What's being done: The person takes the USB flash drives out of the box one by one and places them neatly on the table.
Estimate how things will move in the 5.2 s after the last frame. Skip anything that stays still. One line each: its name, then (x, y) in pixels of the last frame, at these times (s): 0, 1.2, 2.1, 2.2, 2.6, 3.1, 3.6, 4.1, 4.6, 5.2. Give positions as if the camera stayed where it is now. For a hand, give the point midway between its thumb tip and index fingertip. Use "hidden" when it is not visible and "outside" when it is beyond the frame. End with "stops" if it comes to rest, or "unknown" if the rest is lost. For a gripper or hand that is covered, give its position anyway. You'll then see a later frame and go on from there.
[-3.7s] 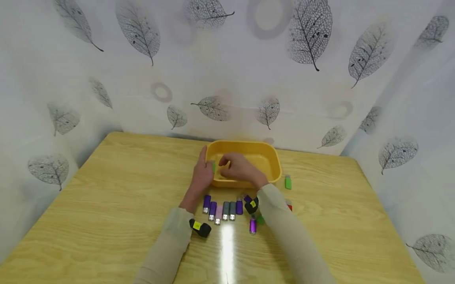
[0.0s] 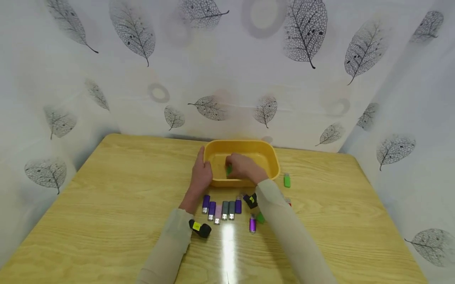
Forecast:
green USB flash drive: (229, 170) (253, 171) (252, 170) (252, 170) (252, 170) (254, 164) (254, 163) (258, 162) (261, 160) (266, 161)
right hand: (227, 173) (250, 173) (248, 173) (248, 173) (248, 171) (250, 166) (250, 165) (254, 162) (257, 161) (263, 162)

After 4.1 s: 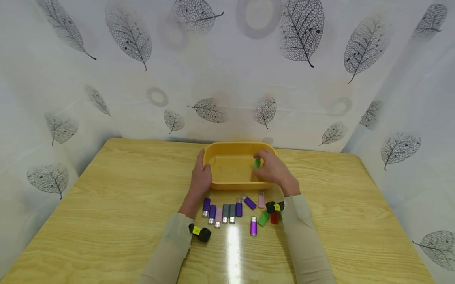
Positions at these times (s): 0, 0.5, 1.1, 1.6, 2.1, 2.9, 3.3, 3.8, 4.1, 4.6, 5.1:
green USB flash drive: (257, 163) (261, 162) (266, 162) (270, 164) (274, 166) (282, 170) (282, 173) (289, 181) (291, 186) (289, 207) (290, 230)
right hand: (254, 164) (257, 163) (262, 164) (267, 165) (271, 166) (279, 171) (279, 175) (284, 182) (287, 187) (289, 213) (293, 235)

